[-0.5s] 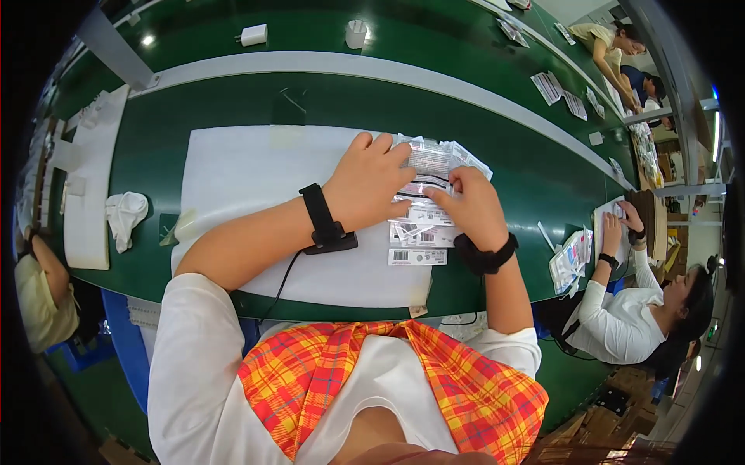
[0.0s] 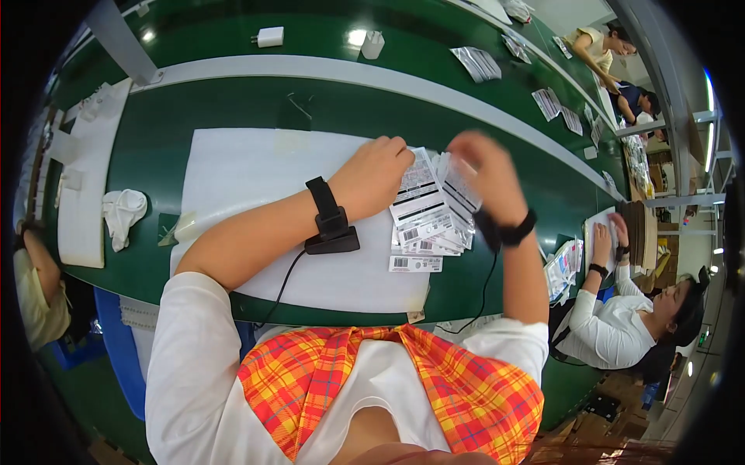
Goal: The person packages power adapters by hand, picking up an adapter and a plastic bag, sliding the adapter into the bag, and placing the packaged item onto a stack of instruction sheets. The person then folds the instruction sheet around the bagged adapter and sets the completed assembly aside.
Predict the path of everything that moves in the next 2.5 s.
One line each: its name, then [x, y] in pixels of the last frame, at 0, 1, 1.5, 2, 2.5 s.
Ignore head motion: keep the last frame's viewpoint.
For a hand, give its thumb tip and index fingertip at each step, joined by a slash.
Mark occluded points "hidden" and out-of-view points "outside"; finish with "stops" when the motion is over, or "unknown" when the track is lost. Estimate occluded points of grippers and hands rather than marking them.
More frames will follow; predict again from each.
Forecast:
white power adapter: [372, 44] [372, 44] [437, 101] [410, 209] hidden
printed plastic bag: [417, 195] [430, 203] [386, 155] [404, 154] [409, 180]
left hand: [397, 174]/[407, 164] [414, 226]/[430, 195] [395, 201]/[404, 186] [406, 188]/[417, 166] [399, 175]/[416, 141]
right hand: [457, 163]/[460, 149] [418, 73]/[428, 60] [444, 116]/[441, 92] [407, 218]/[426, 182] [428, 184]/[431, 174]

